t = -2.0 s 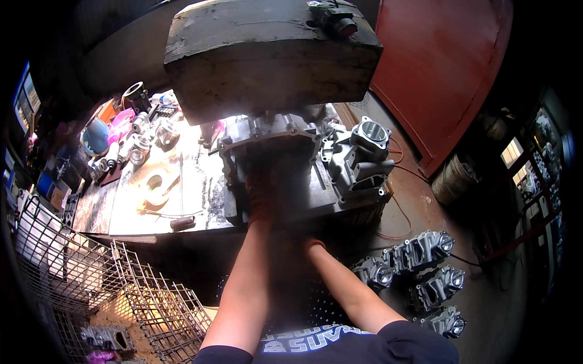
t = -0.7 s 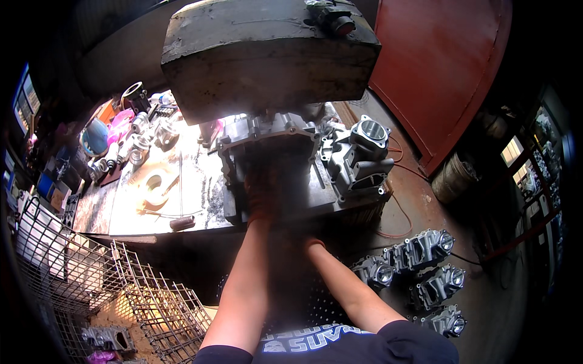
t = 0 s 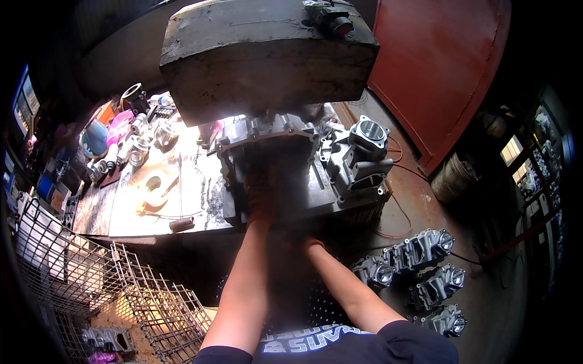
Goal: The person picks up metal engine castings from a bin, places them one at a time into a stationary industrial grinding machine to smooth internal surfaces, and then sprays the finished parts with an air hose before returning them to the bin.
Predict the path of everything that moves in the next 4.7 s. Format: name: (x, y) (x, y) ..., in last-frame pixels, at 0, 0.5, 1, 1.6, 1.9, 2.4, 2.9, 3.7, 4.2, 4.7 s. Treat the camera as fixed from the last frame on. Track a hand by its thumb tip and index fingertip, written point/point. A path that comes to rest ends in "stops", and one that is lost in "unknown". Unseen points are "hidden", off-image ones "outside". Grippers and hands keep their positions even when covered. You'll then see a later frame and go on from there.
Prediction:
left hand: (267, 179)/(270, 162) (275, 184)/(272, 162) (265, 180)/(268, 162) (257, 176)/(271, 162) (257, 176)/(270, 162) (280, 180)/(272, 160) (280, 181)/(273, 160) (279, 183)/(273, 162) stops
right hand: (287, 230)/(288, 225) (288, 231)/(289, 227) (286, 232)/(286, 228) (286, 237)/(287, 234) (286, 239)/(287, 235) (285, 241)/(286, 237) stops

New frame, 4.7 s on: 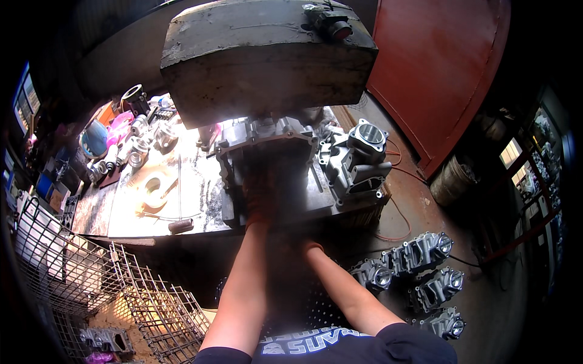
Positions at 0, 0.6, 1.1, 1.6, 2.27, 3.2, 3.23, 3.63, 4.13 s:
left hand: (279, 188)/(270, 164) (277, 187)/(269, 167) (279, 187)/(270, 163) (261, 184)/(265, 166) (256, 183)/(262, 166) (261, 184)/(261, 167) (264, 183)/(263, 167) (259, 184)/(263, 165) (277, 187)/(271, 166)
right hand: (285, 248)/(288, 242) (283, 244)/(287, 239) (283, 244)/(287, 240) (281, 244)/(285, 239) (279, 241)/(283, 238) (298, 179)/(309, 168) (298, 178)/(309, 167) (298, 177)/(309, 168) (303, 179)/(309, 171)

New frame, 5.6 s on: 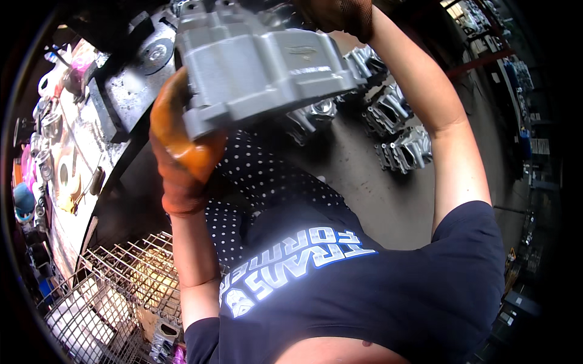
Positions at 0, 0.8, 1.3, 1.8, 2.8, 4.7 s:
silver engine casting: (260, 64) (343, 150) (338, 144) hidden hidden hidden
silver engine casting: hidden hidden (254, 330) (254, 330) (237, 341) (119, 67)
left hand: (219, 109)/(186, 75) (139, 172)/(124, 152) (121, 316)/(104, 311) outside (233, 352)/(224, 362) (66, 106)/(80, 84)
right hand: outside (355, 148)/(357, 137) (360, 153)/(354, 141) (254, 138)/(246, 127) (233, 94)/(220, 87) (156, 19)/(150, 15)

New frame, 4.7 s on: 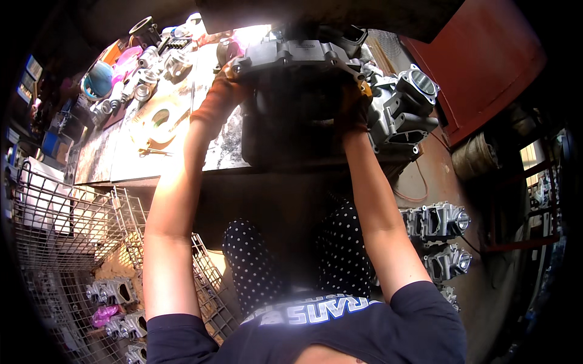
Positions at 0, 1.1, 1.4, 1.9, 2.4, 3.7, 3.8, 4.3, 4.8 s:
silver engine casting: (293, 91) (303, 95) (303, 96) (304, 96) (303, 98) (309, 79) (311, 81) stops
metal hook rod with dark handle: hidden hidden hidden hidden hidden hidden (186, 120) (54, 281) (128, 363)
left hand: (224, 69)/(248, 65) (266, 75)/(266, 67) (264, 72)/(265, 69) (271, 73)/(268, 64) (272, 76)/(265, 62) (202, 152)/(200, 148) (201, 145)/(197, 138) (90, 345)/(80, 326) outside
right hand: (349, 82)/(344, 70) (307, 152)/(318, 140) (348, 141)/(356, 117) (451, 50)/(463, 42) outside (301, 127)/(307, 110) (302, 129)/(307, 115) (303, 121)/(313, 111) (305, 116)/(311, 100)

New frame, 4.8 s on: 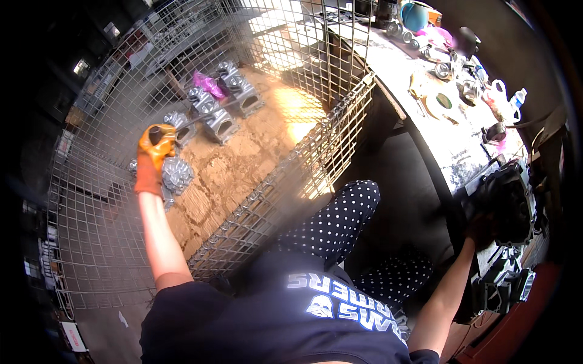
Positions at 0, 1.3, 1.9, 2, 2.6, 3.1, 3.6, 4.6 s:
metal hook rod with dark handle: (199, 118) (236, 73) (230, 122) (230, 126) (191, 125) (185, 111) (182, 127) (170, 105)
silver engine casting: (244, 98) (262, 113) (285, 135) stops
silver engine casting: (220, 125) (220, 125) (220, 125) (220, 125) (220, 125) (215, 124) (243, 161) (257, 175)
left hand: (171, 135)/(171, 129) (218, 38)/(215, 28) (192, 92)/(193, 85) (185, 103)/(185, 101) (168, 109)/(163, 100) (171, 106)/(167, 93) (159, 100)/(154, 84) (129, 87)/(129, 80)

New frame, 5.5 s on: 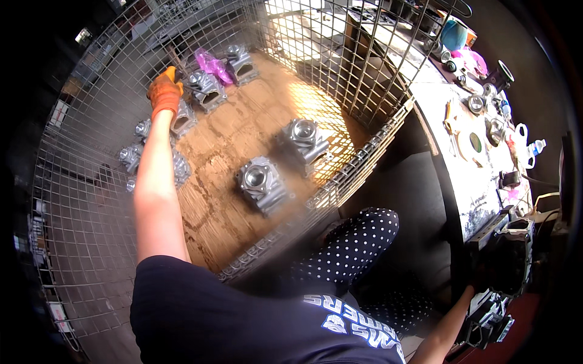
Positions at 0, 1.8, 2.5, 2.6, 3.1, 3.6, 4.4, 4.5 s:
metal hook rod with dark handle: (185, 73) (228, 52) (229, 70) (228, 73) (147, 146) (129, 165) (129, 157) (133, 164)
silver engine casting: (207, 90) (218, 139) stops
silver engine casting: (240, 65) (242, 64) (260, 103) (263, 116) stops
left hand: (179, 83)/(173, 71) (221, 49)/(215, 39) (204, 31)/(195, 19) (204, 36)/(196, 21) (119, 141)/(114, 135) (105, 175)/(99, 177) (116, 170)/(109, 172) (123, 178)/(116, 183)
right hand: (483, 266)/(492, 267) (482, 272)/(492, 273) (484, 262)/(494, 264) (485, 259)/(495, 259) (484, 253)/(492, 254) (486, 252)/(494, 252) (488, 255)/(495, 259) (488, 255)/(495, 258)

